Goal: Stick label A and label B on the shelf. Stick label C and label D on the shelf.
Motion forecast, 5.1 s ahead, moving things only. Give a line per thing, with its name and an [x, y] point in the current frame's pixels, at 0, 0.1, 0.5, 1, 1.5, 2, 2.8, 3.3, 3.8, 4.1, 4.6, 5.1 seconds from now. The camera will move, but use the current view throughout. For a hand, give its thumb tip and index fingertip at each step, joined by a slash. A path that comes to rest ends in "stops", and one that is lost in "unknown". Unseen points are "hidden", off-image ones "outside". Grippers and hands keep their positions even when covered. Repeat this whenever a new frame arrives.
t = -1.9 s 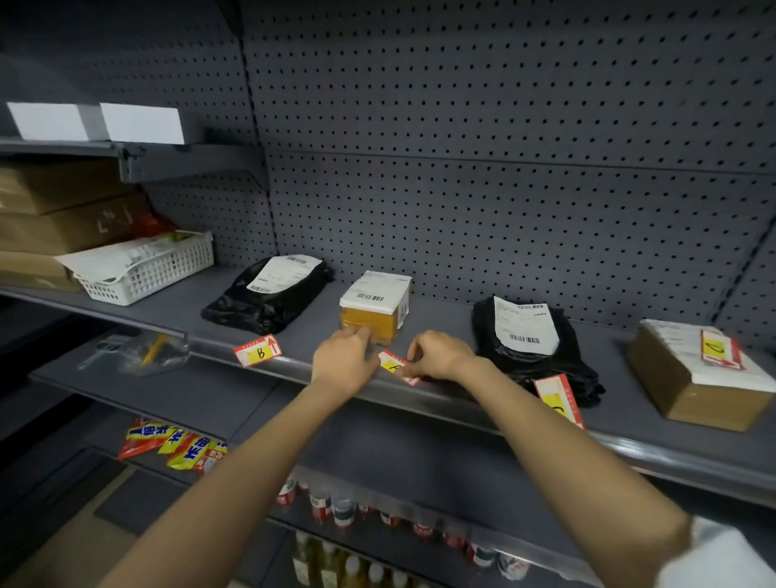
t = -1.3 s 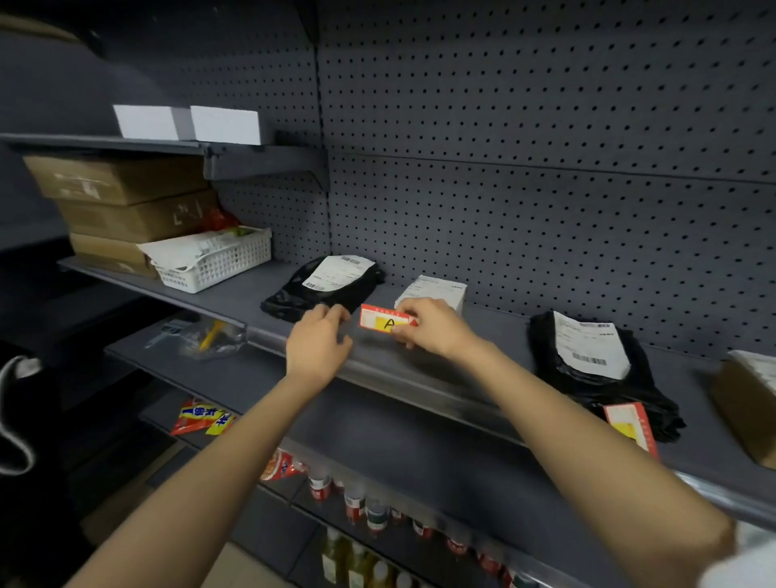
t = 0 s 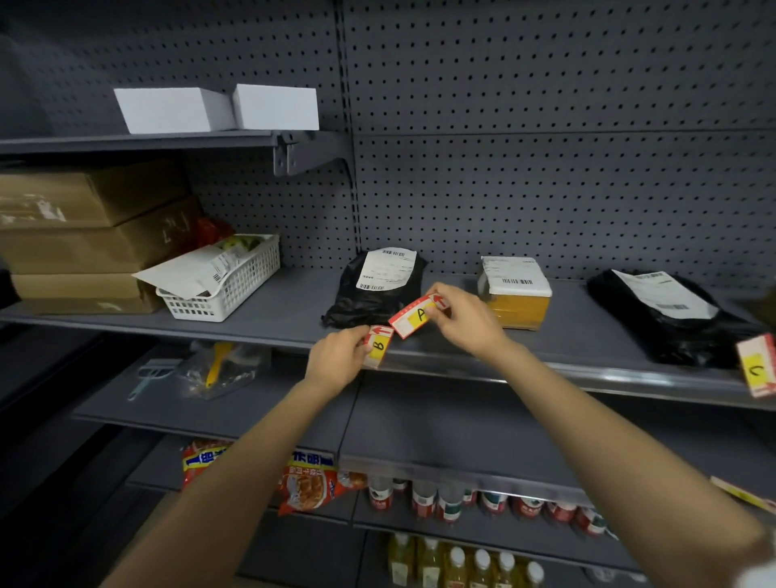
red and yellow label A: [416, 315] [411, 320] [403, 319] [397, 330] [393, 346] [392, 356] [392, 356] [392, 356] [392, 356] [392, 356] [392, 356] hidden
red and yellow label B: [377, 346] [371, 346] [364, 345] [363, 346] [393, 321] [532, 338] [567, 343] [546, 361] stops
left hand: [367, 343]/[369, 337] [361, 345]/[361, 338] [356, 348]/[358, 340] [355, 350]/[357, 343] [383, 315]/[387, 307] [502, 353]/[499, 329] [518, 378]/[519, 358] [516, 380]/[519, 370] [544, 395]/[554, 376] [632, 416]/[643, 399] [774, 447]/outside outside
right hand: [426, 308]/[427, 304] [420, 313]/[421, 307] [416, 313]/[417, 307] [406, 323]/[405, 316] [401, 345]/[402, 303] [540, 330]/[545, 324] [576, 333]/[579, 328] [552, 353]/[551, 349] [591, 367]/[594, 336] [690, 399]/[689, 375] outside outside

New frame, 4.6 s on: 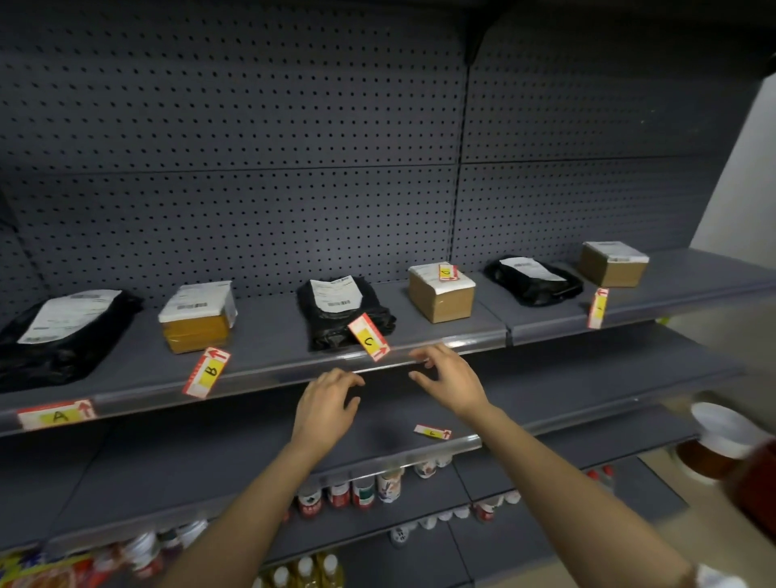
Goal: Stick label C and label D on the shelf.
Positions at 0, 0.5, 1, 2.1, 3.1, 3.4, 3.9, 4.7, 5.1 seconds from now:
red and yellow label D: [447, 272] [447, 272] [447, 272] [477, 248] [481, 322] [474, 326] stops
left hand: [357, 396]/[362, 379] [431, 390]/[434, 375] [436, 293]/[437, 281] [446, 274]/[443, 266] [454, 350]/[453, 334] [455, 357]/[454, 338] [456, 356]/[456, 345] [511, 354]/[508, 335] [512, 399]/[509, 383]
right hand: [412, 373]/[412, 355] [476, 379]/[472, 368] [486, 285]/[484, 280] [475, 243]/[484, 244] [482, 322]/[470, 317] [477, 325]/[467, 321] [476, 327]/[469, 320] [543, 335]/[531, 319] [574, 390]/[559, 375]

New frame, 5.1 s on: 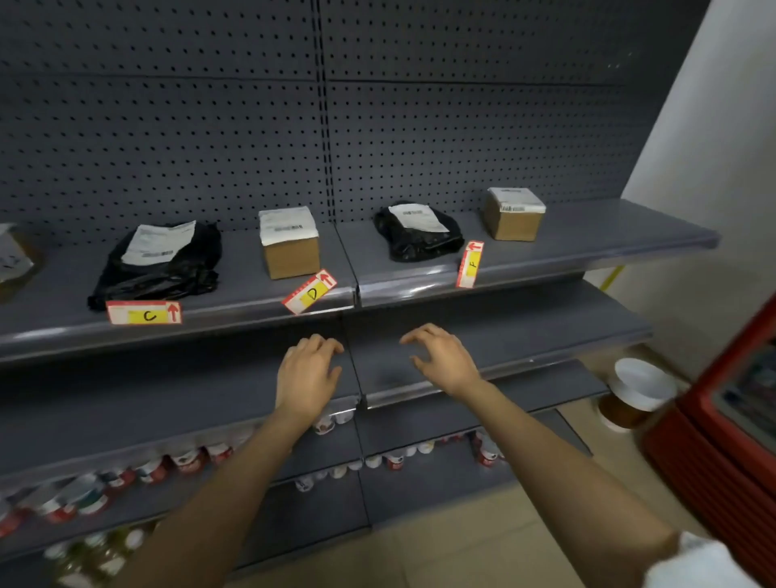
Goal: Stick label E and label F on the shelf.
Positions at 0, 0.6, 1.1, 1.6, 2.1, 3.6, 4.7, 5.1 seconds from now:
red and yellow label E: [301, 393] [301, 393] [313, 390] [338, 368] [470, 318] [445, 266] stops
red and yellow label F: [469, 264] [469, 264] [469, 264] [469, 264] [469, 264] [469, 264] [551, 256] [538, 268]
left hand: [338, 368]/[339, 350] [250, 449]/[247, 429] [270, 421]/[267, 409] [304, 387]/[303, 373] [425, 303]/[425, 287] [435, 280]/[429, 273] [567, 260]/[564, 248] [541, 274]/[537, 264]
right hand: [414, 358]/[403, 341] [325, 403]/[325, 396] [306, 407]/[320, 390] [335, 387]/[339, 386] [485, 330]/[488, 326] [454, 252]/[456, 241] [570, 242]/[567, 240] [554, 231]/[548, 213]

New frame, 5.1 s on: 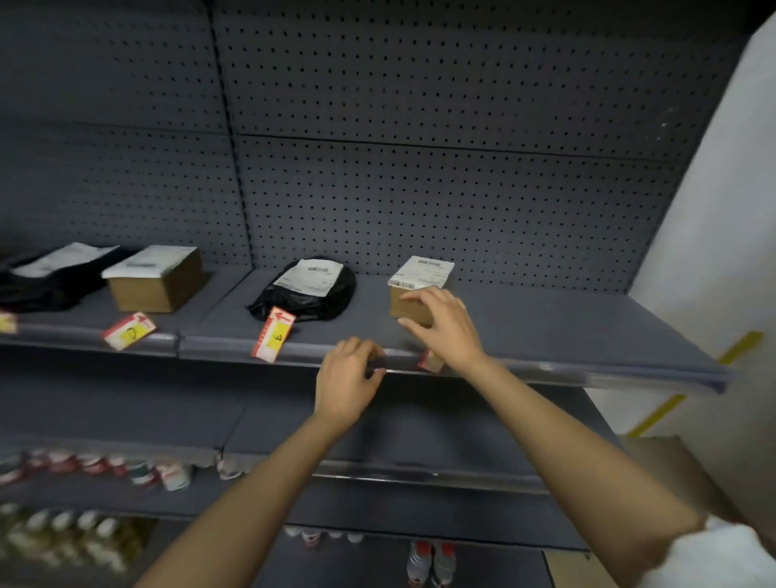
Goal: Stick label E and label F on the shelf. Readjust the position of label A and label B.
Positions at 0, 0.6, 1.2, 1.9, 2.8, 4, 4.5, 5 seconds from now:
left hand: [380, 369]/[377, 356] outside outside outside outside outside outside outside
right hand: [400, 320]/[402, 297] [11, 413]/[16, 404] outside outside outside outside outside outside

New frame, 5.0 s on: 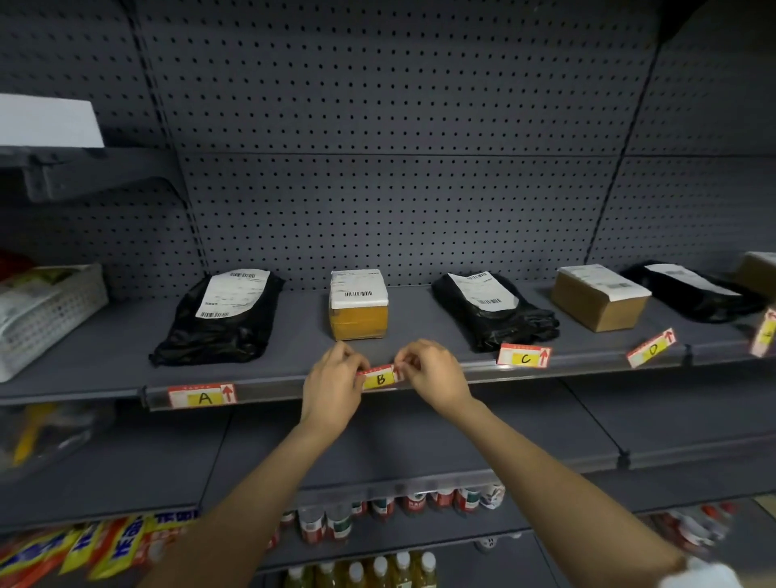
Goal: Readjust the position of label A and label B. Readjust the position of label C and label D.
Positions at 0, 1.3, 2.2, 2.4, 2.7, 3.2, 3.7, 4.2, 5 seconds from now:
red and yellow label B: [380, 377] [363, 382] stops
red and yellow label C: [524, 356] [524, 356] [526, 357] [529, 363] [526, 367] [525, 369] [536, 369] stops
red and yellow label D: [651, 348] [651, 348] [651, 348] [651, 348] [651, 348] [651, 348] [651, 348] [650, 349] [631, 361]
left hand: [363, 377]/[365, 366] [340, 387]/[346, 371] [512, 360]/[514, 340] [513, 361]/[517, 359] [505, 358]/[512, 357] [500, 363]/[507, 358] [547, 361]/[546, 352] [645, 355]/[640, 346] [626, 357]/[626, 349]
right hand: [406, 367]/[398, 370] [389, 372]/[386, 371] [559, 357]/[551, 346] [556, 359]/[550, 349] [557, 358]/[551, 358] [555, 361]/[553, 352] [586, 353]/[581, 346] [687, 334]/[674, 320] [670, 349]/[664, 351]

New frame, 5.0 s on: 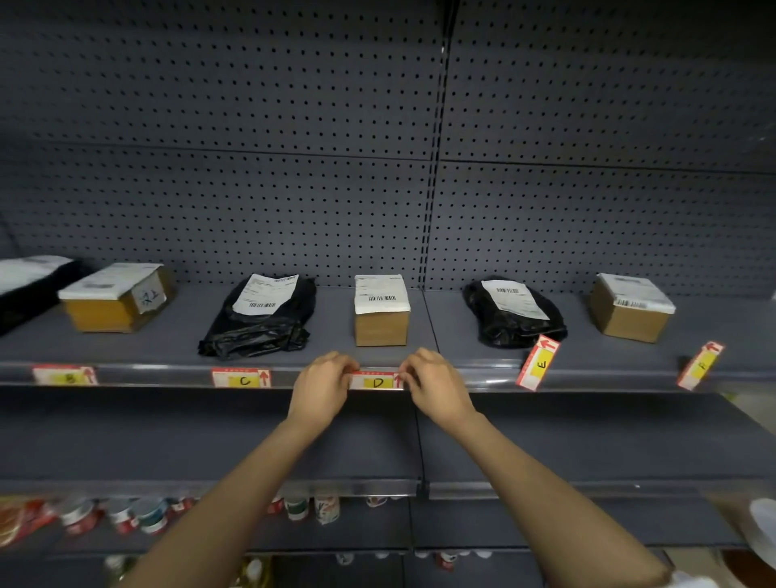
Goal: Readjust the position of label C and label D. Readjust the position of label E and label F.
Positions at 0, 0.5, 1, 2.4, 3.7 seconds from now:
red and yellow label E: [537, 363] [537, 363] [530, 374] [563, 382] [567, 380]
red and yellow label F: [700, 365] [700, 365] [700, 365] [700, 365] [679, 370]
left hand: [346, 375]/[355, 366] [367, 381]/[375, 364] [495, 369]/[495, 350] [557, 385]/[554, 362] [673, 380]/[664, 362]
right hand: [404, 371]/[402, 372] [412, 375]/[411, 367] [530, 354]/[518, 337] [616, 386]/[606, 369] [707, 355]/[704, 355]

